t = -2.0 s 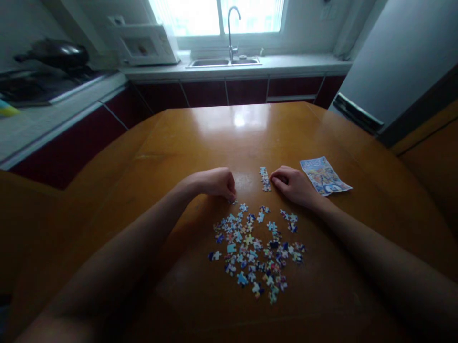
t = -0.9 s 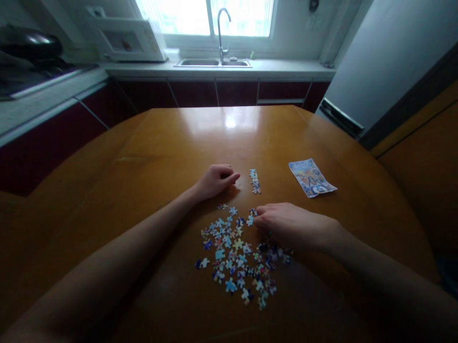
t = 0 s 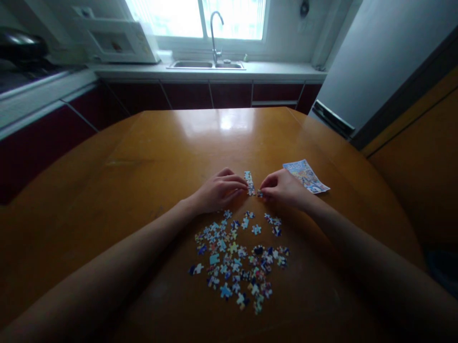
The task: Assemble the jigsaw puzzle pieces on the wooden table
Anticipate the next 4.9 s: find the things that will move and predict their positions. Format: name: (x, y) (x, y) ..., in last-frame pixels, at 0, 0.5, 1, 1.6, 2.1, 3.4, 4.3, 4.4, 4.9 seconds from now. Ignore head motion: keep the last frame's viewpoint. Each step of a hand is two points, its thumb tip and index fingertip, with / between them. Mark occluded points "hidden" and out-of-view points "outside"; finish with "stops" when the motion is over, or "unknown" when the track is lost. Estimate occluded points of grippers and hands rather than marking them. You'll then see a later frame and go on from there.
left hand: (243, 192)/(251, 192) (246, 200)/(256, 198) (246, 200)/(258, 195) (245, 202)/(257, 198) (246, 203)/(257, 197) (246, 204)/(258, 197) (245, 199)/(258, 193) (246, 200)/(257, 194) (246, 200)/(254, 196)
right hand: (262, 193)/(259, 194) (255, 196)/(254, 198) (252, 195)/(257, 197) (254, 197)/(258, 198) (250, 197)/(258, 198) (254, 192)/(258, 196) (255, 187)/(249, 181) (254, 193)/(247, 178) (253, 200)/(244, 175)

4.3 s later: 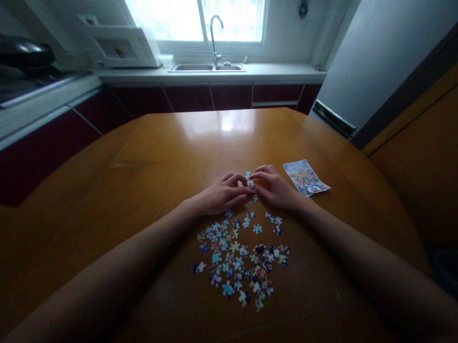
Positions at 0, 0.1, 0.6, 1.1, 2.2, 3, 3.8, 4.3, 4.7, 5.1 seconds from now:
left hand: (246, 199)/(259, 193) (247, 199)/(258, 194) (247, 200)/(255, 196) (246, 202)/(257, 196) (242, 187)/(250, 187) (242, 186)/(239, 195) stops
right hand: (256, 187)/(249, 181) (255, 192)/(247, 179) (254, 200)/(244, 175) (254, 199)/(246, 176) (258, 184)/(252, 173) (268, 175)/(261, 173) (274, 248)/(272, 260) (262, 258)/(265, 264) (260, 264)/(261, 267) (265, 232)/(266, 241)

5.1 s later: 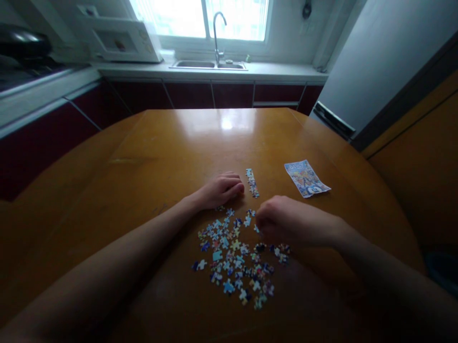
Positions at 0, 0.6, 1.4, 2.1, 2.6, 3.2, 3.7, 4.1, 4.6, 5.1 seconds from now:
left hand: (244, 186)/(241, 195) (248, 201)/(256, 198) (247, 203)/(257, 200) (247, 206)/(257, 203) (247, 203)/(258, 200) (247, 203)/(257, 198) (246, 203)/(257, 199) (246, 204)/(256, 198) (246, 201)/(255, 198) (245, 191)/(253, 189)
right hand: (266, 230)/(267, 240) (260, 197)/(259, 198) (258, 196)/(260, 198) (258, 196)/(261, 197) (259, 195)/(262, 197) (263, 179)/(263, 183) stops

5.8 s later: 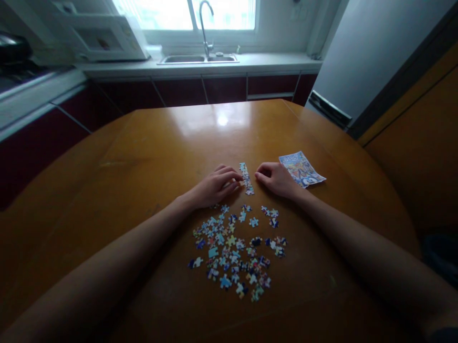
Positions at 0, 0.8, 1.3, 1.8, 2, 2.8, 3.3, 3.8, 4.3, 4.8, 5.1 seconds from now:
left hand: (239, 184)/(244, 183) (238, 184)/(243, 184) (239, 184)/(243, 184) (238, 184)/(243, 185) (238, 185)/(243, 186) (238, 185)/(243, 186) (235, 181)/(240, 183) (225, 173)/(229, 173) stops

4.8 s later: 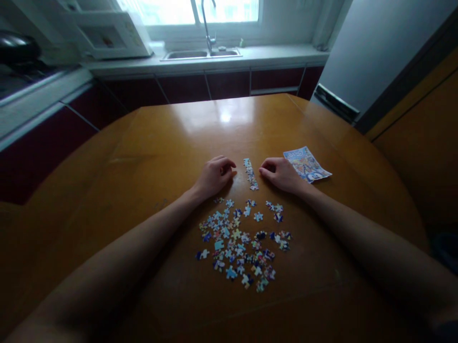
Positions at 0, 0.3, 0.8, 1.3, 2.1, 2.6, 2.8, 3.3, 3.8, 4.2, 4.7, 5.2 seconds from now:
pink and white jigsaw piece: (270, 272) (270, 272) (270, 272) (270, 272) hidden hidden hidden hidden (259, 179) (258, 181) (255, 191) (255, 193)
left hand: (231, 170)/(235, 170) (231, 169)/(235, 170) (233, 170)/(235, 172) (233, 170)/(236, 172) (234, 170)/(236, 172) (235, 170)/(236, 172) (236, 171)/(236, 172) (235, 171)/(237, 173) (240, 176)/(241, 177) (242, 180)/(246, 182) (242, 179)/(245, 183) (242, 181)/(250, 181)
right hand: (260, 170)/(261, 174) (260, 171)/(261, 174) (260, 171)/(261, 175) (260, 171)/(260, 173) (279, 281)/(278, 286) (289, 282)/(279, 289) (295, 284)/(280, 287) (292, 282)/(275, 286) (254, 179)/(256, 179) (257, 181)/(255, 179) (255, 190)/(253, 193) (257, 195)/(255, 195)

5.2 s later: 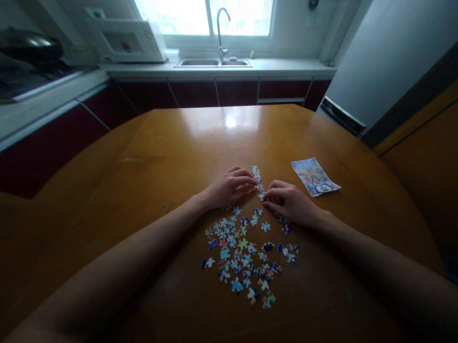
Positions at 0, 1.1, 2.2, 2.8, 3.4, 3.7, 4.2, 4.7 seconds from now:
dark purple jigsaw piece: (277, 269) (277, 269) (277, 269) (274, 235) (272, 208) (271, 196) (263, 202) (263, 201)
left hand: (252, 189)/(260, 189) (254, 202)/(266, 203) (253, 200)/(265, 201) stops
right hand: (266, 204)/(264, 204) (264, 203)/(270, 204) (275, 213)/(274, 215) (280, 275)/(277, 271) (274, 268)/(274, 273) (272, 198)/(268, 201) (268, 202)/(264, 203) (267, 202)/(266, 204)

